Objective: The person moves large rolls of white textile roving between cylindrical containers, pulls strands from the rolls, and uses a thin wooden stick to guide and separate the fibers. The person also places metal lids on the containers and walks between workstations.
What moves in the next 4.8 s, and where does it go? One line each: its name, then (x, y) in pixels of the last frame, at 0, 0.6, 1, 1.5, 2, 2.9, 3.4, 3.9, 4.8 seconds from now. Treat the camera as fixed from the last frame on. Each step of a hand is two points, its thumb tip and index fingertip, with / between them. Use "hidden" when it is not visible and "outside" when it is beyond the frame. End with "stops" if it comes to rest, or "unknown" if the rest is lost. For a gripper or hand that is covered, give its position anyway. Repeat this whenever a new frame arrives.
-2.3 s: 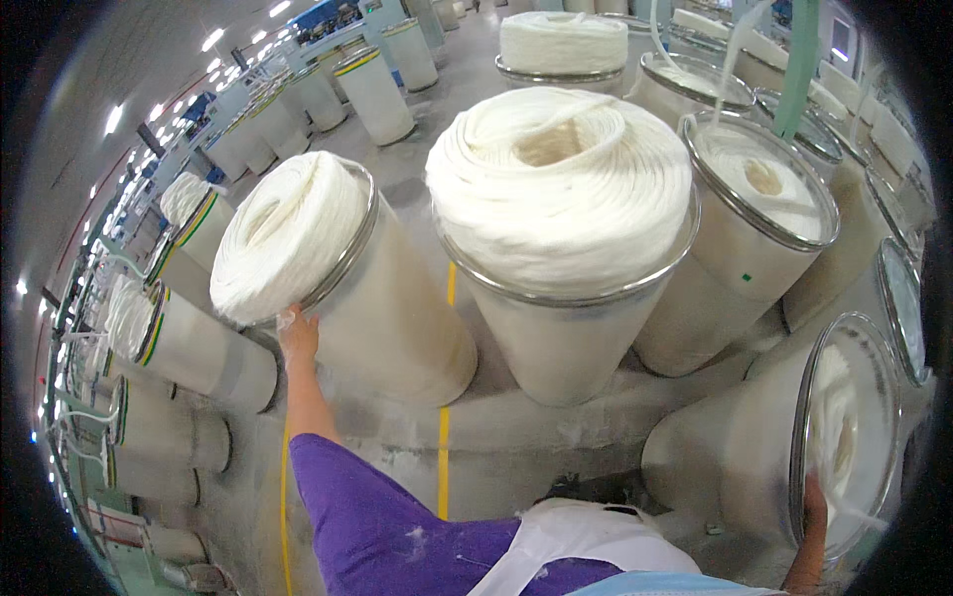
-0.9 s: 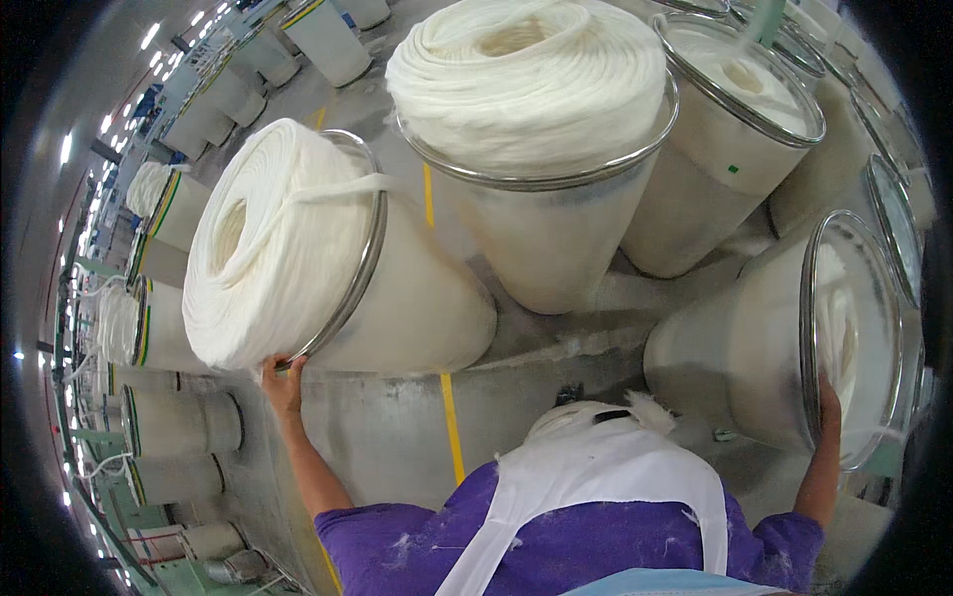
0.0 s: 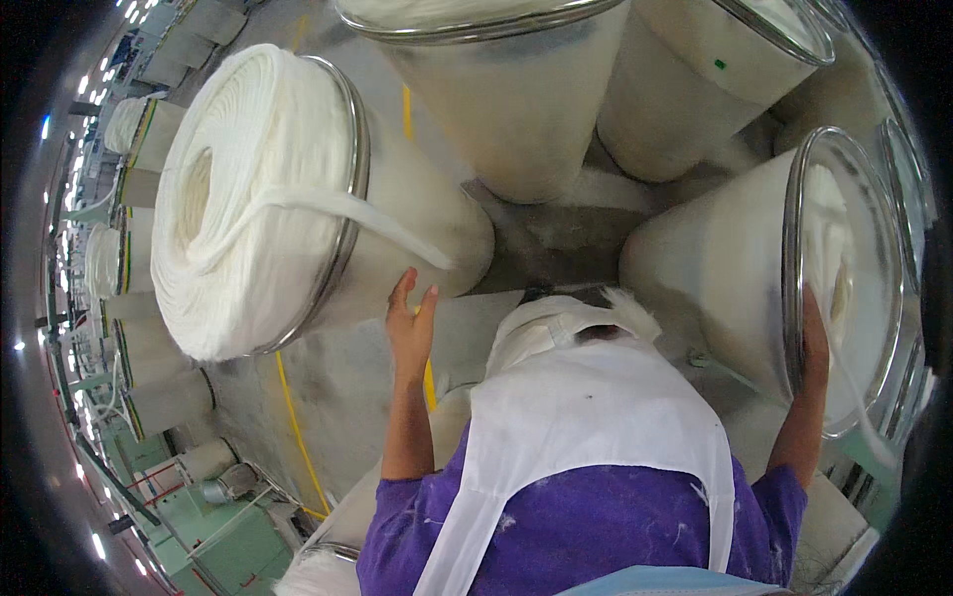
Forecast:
white roving strand: (340, 204) (387, 206) (509, 262) (703, 203) (720, 166) (762, 192) (760, 183) (781, 201) (777, 204)
left hand: (431, 295)/(408, 279) (502, 228)/(517, 224) (646, 285)/(650, 288) (844, 282)/(838, 277) (819, 306)/(806, 296) (813, 323)/(811, 325) (803, 332)/(801, 323) (800, 321)/(804, 331) (798, 318)/(800, 328)
right hand: (808, 286)/(788, 280) (792, 292)/(779, 282) (779, 290)/(777, 297) (792, 318)/(786, 310) (797, 328)/(796, 314) (806, 332)/(805, 325) (844, 342)/(843, 337) (603, 313)/(608, 296) (683, 473)/(687, 455)

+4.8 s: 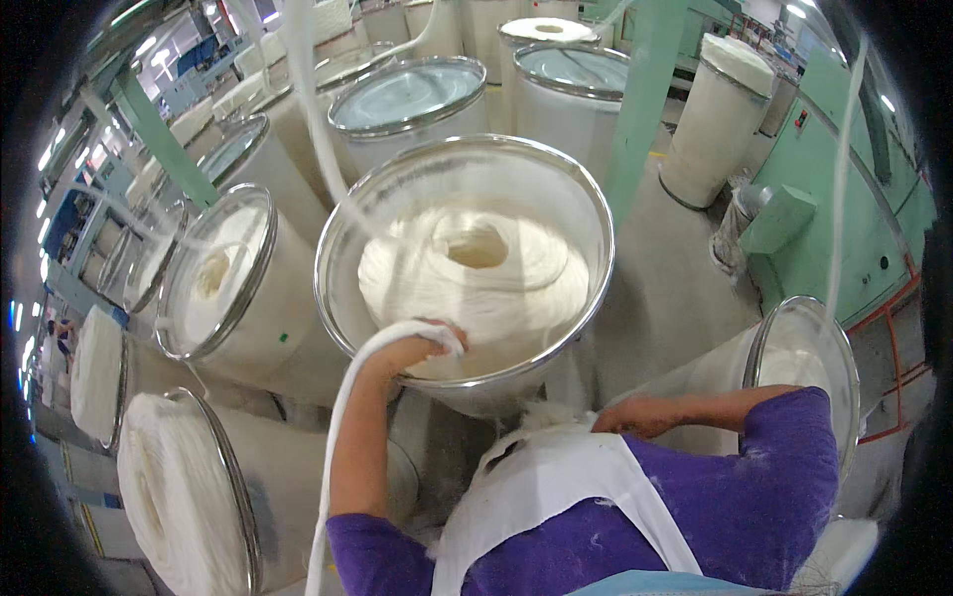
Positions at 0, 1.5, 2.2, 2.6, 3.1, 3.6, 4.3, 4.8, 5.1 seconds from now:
white roving strand: (337, 417) (335, 431) (335, 438) (337, 450) (347, 447) (345, 449) stops
thin wooden stick: hidden (449, 280) (441, 287) (445, 278) (445, 264) (453, 267) (458, 269) (458, 266) (462, 262)
left hand: (449, 354)/(463, 343) (459, 354)/(460, 344) (456, 349)/(466, 346) (452, 342)/(464, 333) (459, 323)/(467, 329) (470, 323)/(469, 334) (465, 329)/(469, 337) (470, 335)/(469, 342) (468, 326)/(469, 344)
right hand: (611, 443)/(595, 437) (442, 303)/(443, 289) (437, 309)/(437, 298) (437, 305)/(443, 293) (440, 294)/(439, 287) (435, 296)/(436, 292) (441, 288)/(438, 284) (447, 286)/(447, 286) (450, 274)/(449, 271)

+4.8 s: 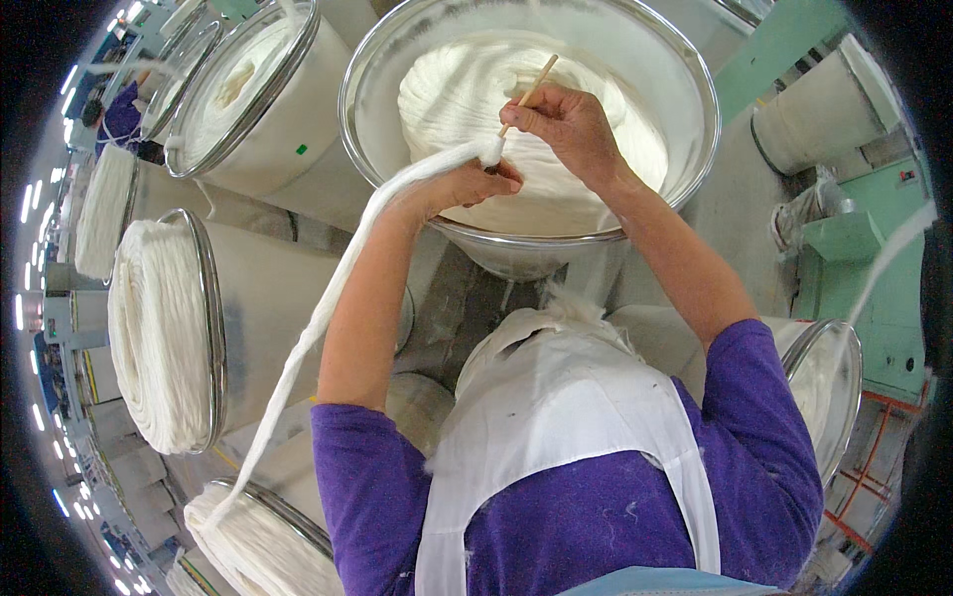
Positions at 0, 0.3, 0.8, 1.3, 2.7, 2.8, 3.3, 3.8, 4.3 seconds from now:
white roving strand: (334, 295) (331, 295) (342, 267) (373, 215) (380, 283) (381, 282) (444, 469) (420, 497) (351, 466)
thin wooden stick: (527, 95) (535, 90) (665, 167) (665, 203) hidden hidden (616, 223) hidden hidden
left hand: (516, 183)/(512, 191) (517, 171)/(511, 193) (500, 179)/(498, 198) (490, 203)/(481, 204) (454, 253)/(441, 224) (440, 270)/(424, 236) (408, 480)/(406, 473) (374, 495)/(381, 488) (443, 512)/(434, 504)
right hand: (507, 114)/(505, 116) (515, 99)/(515, 98) (651, 177)/(645, 163) (628, 217)/(632, 191) (547, 254)/(547, 252) (553, 245)/(552, 244) (591, 259)/(579, 240) (427, 265)/(437, 245) (428, 451)/(425, 428)

